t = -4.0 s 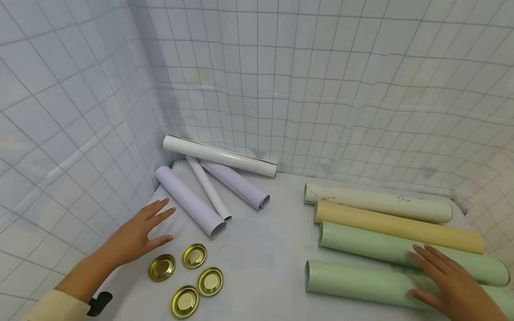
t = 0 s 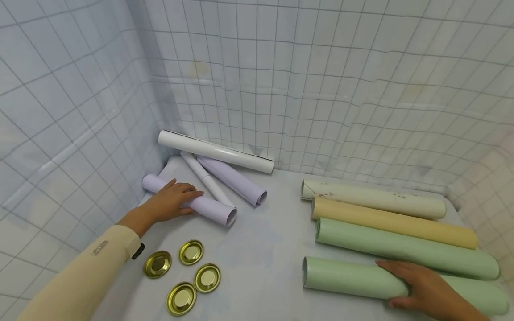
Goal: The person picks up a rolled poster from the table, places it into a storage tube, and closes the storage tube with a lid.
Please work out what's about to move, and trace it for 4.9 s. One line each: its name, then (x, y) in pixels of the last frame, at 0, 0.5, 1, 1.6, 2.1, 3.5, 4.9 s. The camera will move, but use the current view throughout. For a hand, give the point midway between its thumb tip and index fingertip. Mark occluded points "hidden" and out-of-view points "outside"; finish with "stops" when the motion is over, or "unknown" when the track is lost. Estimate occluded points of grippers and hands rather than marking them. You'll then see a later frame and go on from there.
rolled lavender poster: (190, 199) (190, 202) (188, 205) (186, 211) (187, 217) (212, 236) (212, 235)
light green storage tube: (405, 284) (405, 285) (406, 286) (408, 285) (406, 277) (392, 267) (382, 267)
left hand: (190, 203) (194, 204) (194, 206) (194, 210) (193, 219) (220, 240) (230, 245)
right hand: (372, 282) (373, 282) (375, 283) (377, 281) (377, 275) (366, 270) (356, 269)

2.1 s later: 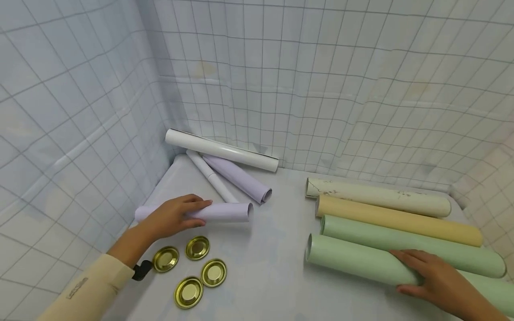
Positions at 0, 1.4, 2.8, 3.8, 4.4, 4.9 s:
rolled lavender poster: (194, 213) (220, 230) (220, 229) (234, 233) (241, 230) (240, 230)
light green storage tube: (411, 273) (397, 262) (387, 262) stops
left hand: (199, 215) (227, 235) (237, 239) (247, 241) (221, 229) (220, 232)
right hand: (382, 271) (371, 265) (361, 263) (349, 260) (354, 262) (352, 262)

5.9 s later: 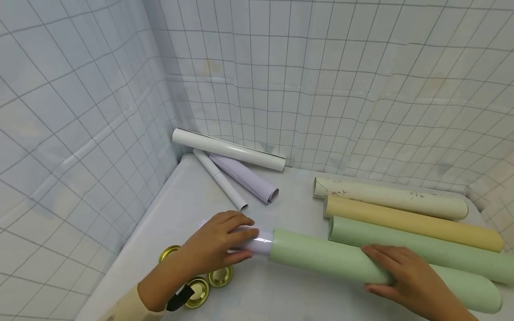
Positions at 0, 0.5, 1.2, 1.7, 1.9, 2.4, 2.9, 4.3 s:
light green storage tube: (385, 268) (392, 270) (390, 271) (388, 270) (385, 271) (382, 270) (374, 268) (372, 266)
left hand: (246, 244) (217, 236) (202, 235) (214, 239) (221, 242) (236, 246) (250, 249) (243, 244)

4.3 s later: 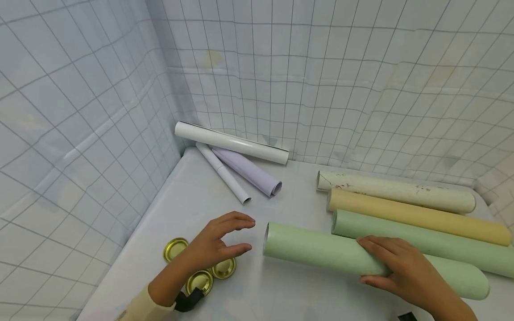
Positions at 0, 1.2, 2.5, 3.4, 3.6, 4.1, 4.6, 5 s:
gold metal lid: (224, 267) (223, 264) (229, 248) (248, 237) (252, 238) (258, 239) (262, 240) (262, 242)
left hand: (245, 237) (228, 262) (228, 250) (244, 238) (246, 238) (251, 239) (254, 238) (255, 241)

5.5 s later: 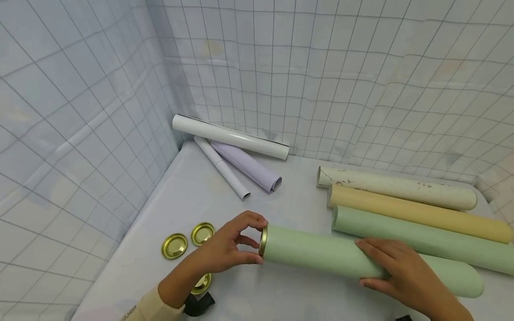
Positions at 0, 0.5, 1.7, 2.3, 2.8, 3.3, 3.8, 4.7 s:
light green storage tube: (373, 261) (374, 260) (377, 261) (409, 270) (425, 274) stops
gold metal lid: (263, 242) (265, 241) (274, 248) (305, 243) (326, 249) stops
left hand: (257, 244) (260, 243) (262, 245) (225, 230) (212, 230) (208, 231) (203, 229) (198, 226)
right hand: (350, 262) (351, 261) (353, 266) (381, 269) (401, 274) (413, 262) (419, 239) (396, 232)

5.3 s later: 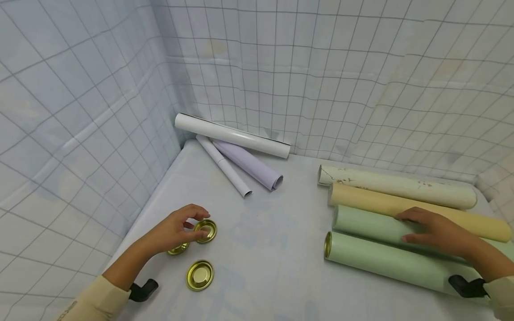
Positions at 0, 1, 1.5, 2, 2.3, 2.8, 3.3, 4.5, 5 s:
light green storage tube: (430, 236) (427, 237) (426, 235) (425, 225) (425, 224) (424, 227) (421, 232) (420, 237) (417, 239)
left hand: (200, 226) (199, 229) (197, 230) (197, 230) (198, 231) (203, 232) (205, 233) (208, 229) (212, 225)
right hand: (389, 228) (381, 227) (382, 224) (382, 219) (384, 220) (384, 225) (382, 229) (380, 234) (378, 236)

